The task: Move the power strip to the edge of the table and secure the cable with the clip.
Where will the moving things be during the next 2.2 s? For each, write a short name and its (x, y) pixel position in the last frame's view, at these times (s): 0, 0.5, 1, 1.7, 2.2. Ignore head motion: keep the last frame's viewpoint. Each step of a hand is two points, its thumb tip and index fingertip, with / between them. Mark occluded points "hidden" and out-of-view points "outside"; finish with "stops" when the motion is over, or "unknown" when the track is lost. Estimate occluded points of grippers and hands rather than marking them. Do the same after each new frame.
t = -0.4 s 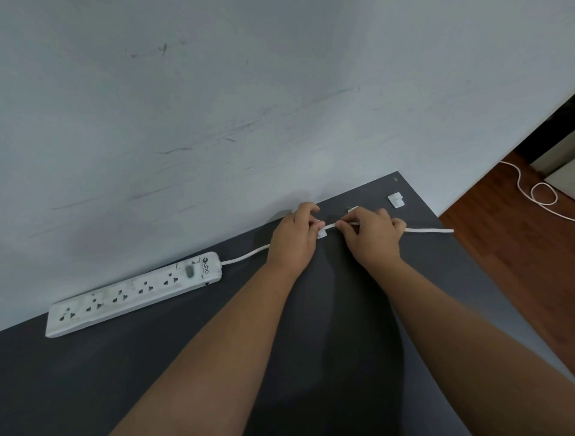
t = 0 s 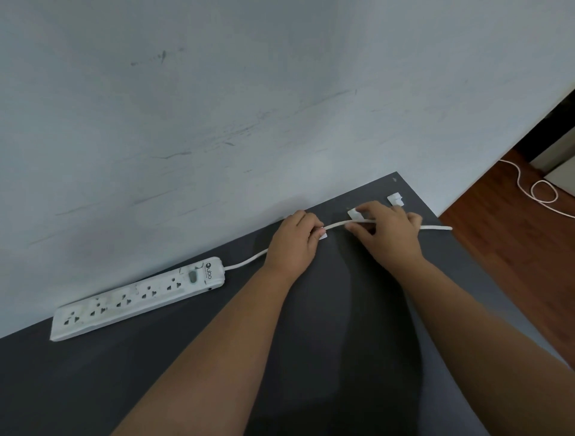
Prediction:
white power strip cable: (336, 225) (374, 220) (375, 216) (391, 204) (407, 202)
left hand: (321, 228)/(318, 230) (356, 209)/(354, 210) (349, 208)/(350, 208) (377, 198)/(371, 185) (397, 187)/(390, 195)
right hand: (350, 220)/(358, 212) (398, 222)/(397, 225) (400, 218)/(398, 221) (416, 206)/(417, 198) (418, 203)/(422, 188)

